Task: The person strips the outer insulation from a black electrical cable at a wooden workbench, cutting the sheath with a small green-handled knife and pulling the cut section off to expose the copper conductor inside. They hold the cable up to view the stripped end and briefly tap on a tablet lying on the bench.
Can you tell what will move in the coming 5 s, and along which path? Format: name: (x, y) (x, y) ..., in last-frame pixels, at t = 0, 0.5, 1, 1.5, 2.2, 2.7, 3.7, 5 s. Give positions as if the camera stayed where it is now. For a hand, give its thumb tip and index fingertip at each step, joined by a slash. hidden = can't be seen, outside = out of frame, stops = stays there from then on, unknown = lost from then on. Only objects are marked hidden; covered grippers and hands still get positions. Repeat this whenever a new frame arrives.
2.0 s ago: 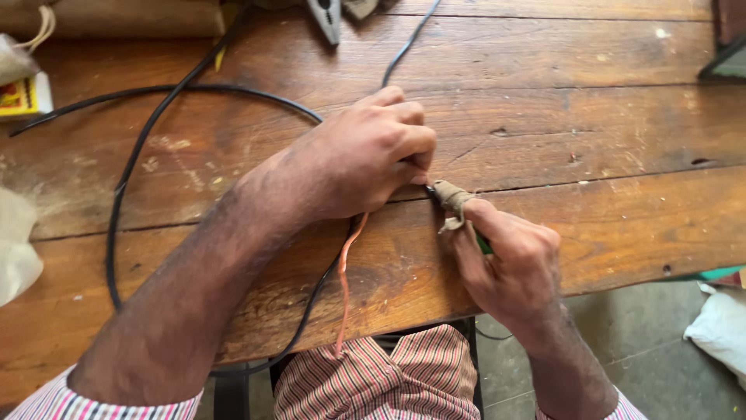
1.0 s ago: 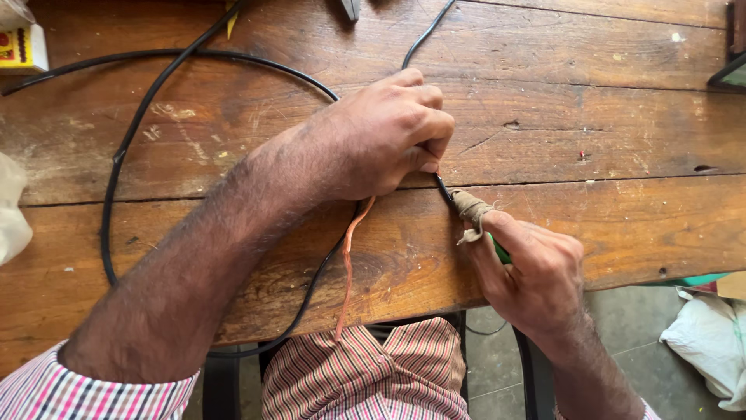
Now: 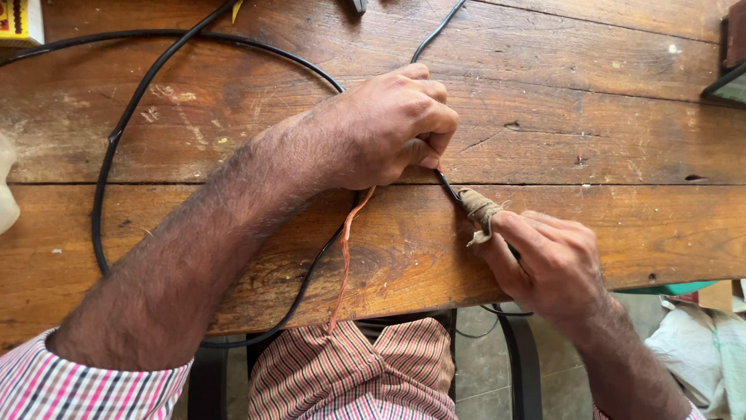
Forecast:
black electrical cable: (444, 182) (446, 182) (446, 186) (446, 183) (415, 64) (417, 62) (423, 134) (397, 158)
small green-handled knife: (506, 244) (510, 249) (523, 265) (496, 221) (482, 229) (481, 238) (547, 194) (547, 194)
left hand: (431, 166)/(420, 152) (424, 162)/(420, 154) (431, 164)/(422, 153) (432, 168)/(422, 153) (434, 168)/(424, 160) (429, 168)/(416, 157) (451, 148)/(440, 130) (445, 45)/(402, 73)
right hand: (483, 236)/(491, 227) (484, 238)/(496, 232) (499, 253)/(510, 245) (475, 197)/(478, 168) (462, 208)/(463, 181) (463, 217)/(466, 200) (446, 168)/(502, 123) (414, 266)/(448, 206)

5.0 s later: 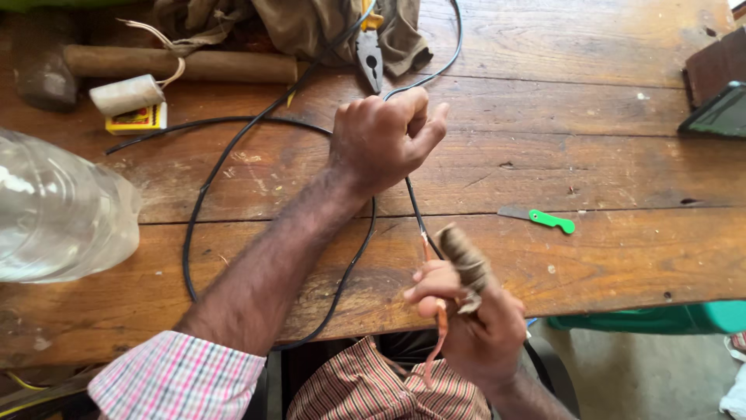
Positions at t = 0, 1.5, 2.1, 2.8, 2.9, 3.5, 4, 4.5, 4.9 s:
black electrical cable: (411, 196) (455, 190) (485, 223) (453, 222) stops
small green-handled knife: (540, 217) (551, 205) (515, 199) (498, 251) (498, 251) (499, 256) (503, 266) (508, 279) (505, 288)
left hand: (443, 109)/(412, 132) (441, 169)/(428, 165) (471, 214)/(460, 219) (435, 214)/(435, 206) (433, 215)/(435, 208) (433, 217)/(434, 210) (433, 217)/(427, 207) stops
right hand: (432, 287)/(455, 229) (549, 220)/(554, 194) (511, 208)/(530, 173) (478, 236)/(484, 217) (477, 237)/(482, 216) (476, 241)/(475, 221) (482, 251)/(472, 231) (485, 261)/(476, 238) (487, 274)/(481, 247)

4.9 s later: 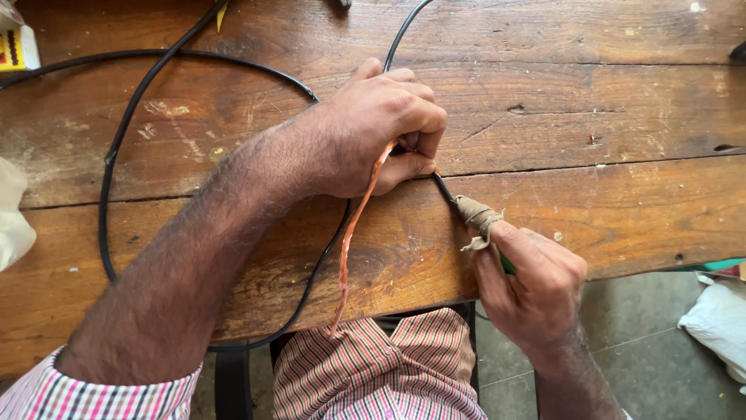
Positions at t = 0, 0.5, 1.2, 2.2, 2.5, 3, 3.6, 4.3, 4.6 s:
black electrical cable: (443, 187) (445, 188) (447, 188) (446, 188) (451, 189) (396, 93) (408, 54) (386, 71) (393, 95)
small green-handled knife: (502, 258) (508, 261) (521, 273) (535, 302) (571, 270) (562, 181) stops
left hand: (423, 174)/(413, 161) (418, 172)/(416, 164) (425, 171)/(417, 161) (423, 166)/(412, 156) (424, 170)/(406, 158) (423, 93)/(372, 77) (329, 28)/(339, 33) (351, 4)/(343, 10) (357, 28)/(359, 44)
right hand: (483, 241)/(479, 211) (484, 240)/(492, 226) (497, 253)/(503, 242) (506, 278)/(516, 266) (554, 245)/(573, 207) (418, 113)/(459, 8) (406, 66)/(382, 35) (413, 255)/(402, 237) (412, 301)/(392, 275)

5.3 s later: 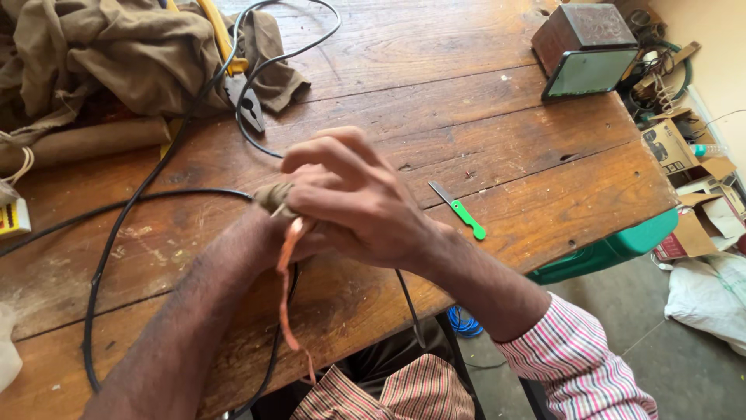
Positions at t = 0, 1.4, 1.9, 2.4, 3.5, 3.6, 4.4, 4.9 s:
black electrical cable: (298, 226) (310, 151) (308, 158) (307, 170) (335, 192) (336, 192) (343, 187) (334, 200)
small green-handled knife: (458, 209) (458, 209) (458, 209) (458, 209) (454, 203) (457, 207) (411, 220) (403, 252)
left hand: (344, 219)/(351, 200) (310, 137)/(302, 134) (306, 138)/(302, 125) (310, 161)/(300, 157) (322, 175)/(309, 167) (323, 174)/(310, 165) (329, 169)/(309, 166) (318, 193)/(313, 185)
right hand: (288, 239)/(286, 207) (319, 157)/(333, 108) (319, 163)/(324, 122) (313, 168)/(318, 138) (456, 207)/(453, 177) (456, 219)/(462, 197) (410, 225)/(405, 190) (391, 245)/(385, 234)

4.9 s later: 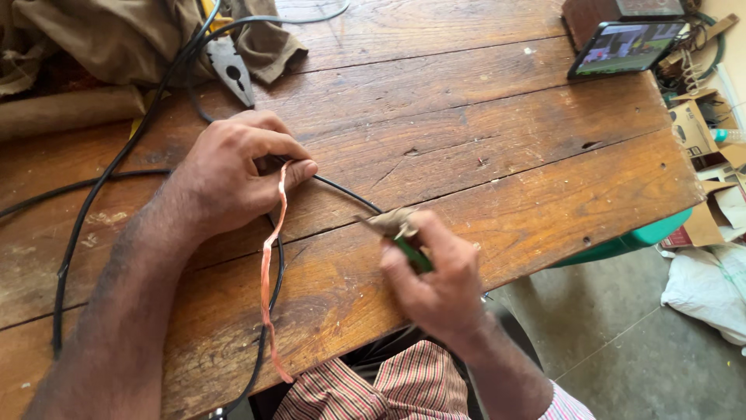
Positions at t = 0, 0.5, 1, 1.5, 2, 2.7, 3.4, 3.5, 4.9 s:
black electrical cable: (332, 184) (343, 176) (344, 178) (340, 176) (339, 173) (326, 168) (332, 173) (332, 173) (344, 179)
small green-handled knife: (404, 245) (403, 198) (391, 189) (369, 183) (377, 185) (379, 193) (385, 205) (386, 204) (404, 226)
right hand: (392, 237)/(386, 224) (392, 194)/(393, 166) (375, 186)/(378, 168) (354, 177)/(357, 158) (354, 177)/(349, 164) (356, 185)/(353, 176) (365, 196)/(361, 183) (367, 196)/(364, 181) (389, 215)/(383, 198)

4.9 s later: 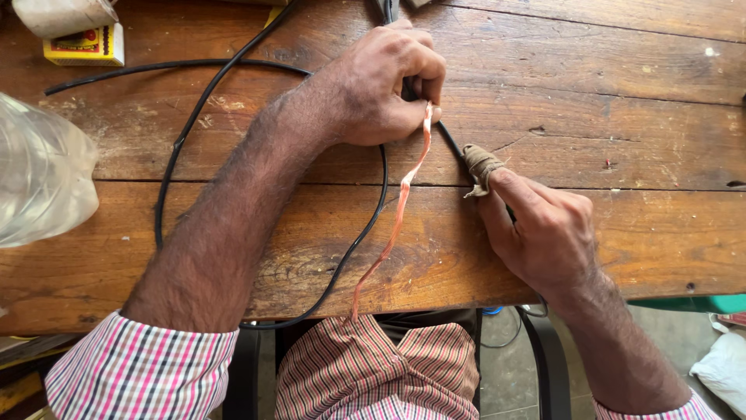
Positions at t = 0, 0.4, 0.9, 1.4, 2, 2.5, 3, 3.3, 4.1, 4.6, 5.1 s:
black electrical cable: (449, 138) (450, 139) (449, 142) (452, 145) (454, 148) (452, 146) (452, 148) (451, 149) (444, 115) (382, 119) (403, 87)
small green-handled knife: (505, 207) (512, 212) (504, 218) (505, 227) (505, 241) (504, 247) (511, 257) (508, 263) (555, 167) stops
left hand: (429, 113)/(419, 107) (428, 112)/(419, 106) (428, 116)/(414, 109) (434, 118)/(416, 109) (435, 116)/(419, 110) (434, 118)/(418, 110) (435, 118)/(416, 111) (435, 120)/(416, 111) (419, 94)/(406, 78) (380, 77)/(394, 55) (396, 56)/(379, 46)
right hand: (485, 190)/(486, 170) (487, 195)/(490, 177) (484, 197)/(489, 181) (486, 205)/(489, 183) (487, 220)/(485, 193) (486, 226)/(493, 214) (489, 235)/(492, 208) (487, 239)/(493, 221) (535, 152)/(580, 90) (388, 110)/(389, 82) (423, 90)/(406, 74)

